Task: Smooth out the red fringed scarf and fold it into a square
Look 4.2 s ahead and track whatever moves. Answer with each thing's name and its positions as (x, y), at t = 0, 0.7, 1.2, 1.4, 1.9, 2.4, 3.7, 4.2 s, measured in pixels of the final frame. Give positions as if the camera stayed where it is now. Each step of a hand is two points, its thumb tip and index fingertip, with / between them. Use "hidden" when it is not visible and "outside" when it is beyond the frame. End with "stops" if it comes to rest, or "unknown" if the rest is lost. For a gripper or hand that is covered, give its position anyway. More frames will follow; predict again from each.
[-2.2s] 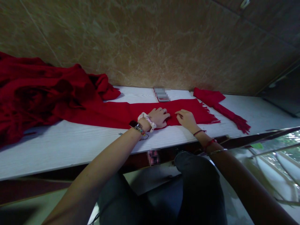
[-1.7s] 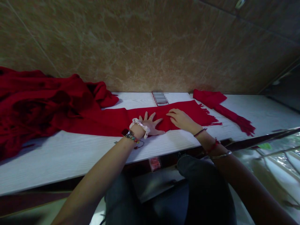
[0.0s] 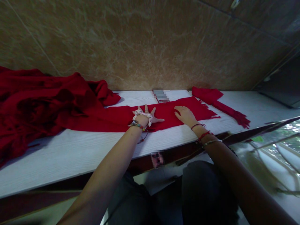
left hand: (163, 120)/(154, 108) (163, 121)/(153, 109) (162, 121)/(152, 109) (163, 122)/(154, 109) (158, 115)/(156, 109) (158, 115)/(151, 107) (147, 133)/(149, 124) (132, 130)/(142, 127)
right hand: (175, 112)/(174, 108) (176, 112)/(173, 110) (173, 105)/(170, 104) (173, 106)/(171, 106) (171, 107)/(169, 104) (169, 117)/(165, 109) (162, 128)/(157, 123) (163, 126)/(159, 126)

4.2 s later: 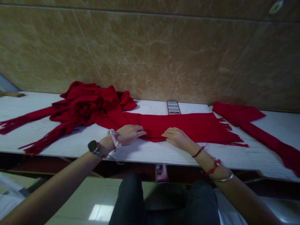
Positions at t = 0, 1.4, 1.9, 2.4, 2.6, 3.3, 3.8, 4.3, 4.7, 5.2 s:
left hand: (136, 135)/(146, 134) (127, 133)/(134, 131) (120, 129)/(123, 133) (126, 139)/(136, 137) (130, 140)/(135, 140) (119, 138)/(120, 139) (115, 135)/(116, 135) (108, 126)/(108, 129) (104, 133)/(108, 136) (106, 135)/(109, 130)

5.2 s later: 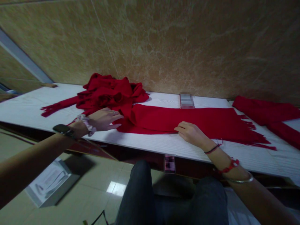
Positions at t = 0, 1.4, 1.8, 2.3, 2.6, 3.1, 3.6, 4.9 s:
left hand: (120, 123)/(123, 119) (117, 123)/(120, 125) (129, 122)/(132, 124) (132, 127)/(134, 128) (136, 126)/(139, 126) (136, 129)/(138, 131) (135, 132)/(138, 135) (166, 132)/(171, 126)
right hand: (179, 131)/(175, 132) (178, 133)/(175, 132) (177, 134)/(175, 133) (179, 133)/(173, 130) (181, 133)/(172, 129) (179, 132)/(176, 133) (180, 135)/(176, 136) (180, 137)/(177, 139)

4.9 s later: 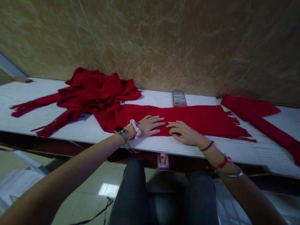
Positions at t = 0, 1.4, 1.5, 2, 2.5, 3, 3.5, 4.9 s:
left hand: (159, 130)/(164, 124) (160, 129)/(154, 114) (160, 129)/(154, 114) (160, 131)/(154, 113) (164, 115)/(162, 108) (140, 111)/(137, 106) (147, 118)/(149, 111) (161, 129)/(162, 129)
right hand: (173, 134)/(170, 137) (173, 123)/(173, 115) (172, 120)/(173, 113) (177, 118)/(181, 111) (191, 114)/(191, 109) (193, 114)/(195, 109) (157, 126)/(156, 116) (183, 130)/(181, 131)

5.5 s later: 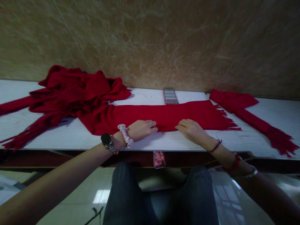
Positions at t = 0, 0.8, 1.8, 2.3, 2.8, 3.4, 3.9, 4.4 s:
left hand: (153, 129)/(153, 130) (152, 131)/(160, 130) (162, 129)/(168, 128) (162, 132)/(163, 125) (164, 127)/(163, 128) (162, 138)/(166, 131) stops
right hand: (178, 127)/(177, 130) (179, 132)/(174, 132) (182, 130)/(179, 132) (174, 130)/(171, 130) (174, 128)/(174, 129) (174, 126)/(169, 124) (166, 119)/(161, 113) (169, 114)/(167, 108)

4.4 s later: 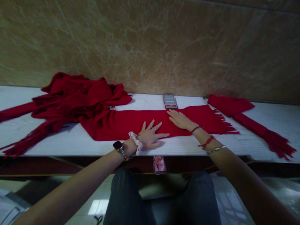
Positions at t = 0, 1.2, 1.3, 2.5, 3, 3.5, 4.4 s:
left hand: (163, 143)/(167, 135) (165, 125)/(167, 116) (165, 124)/(166, 117) (150, 122)/(150, 115) (147, 122)/(148, 115) (148, 114)/(150, 111) (150, 111)/(147, 112)
right hand: (169, 119)/(167, 113) (171, 123)/(169, 116) (171, 123)/(169, 116) (172, 131)/(169, 122) (165, 137)/(160, 128) (159, 138)/(153, 137) (149, 137)/(149, 140)

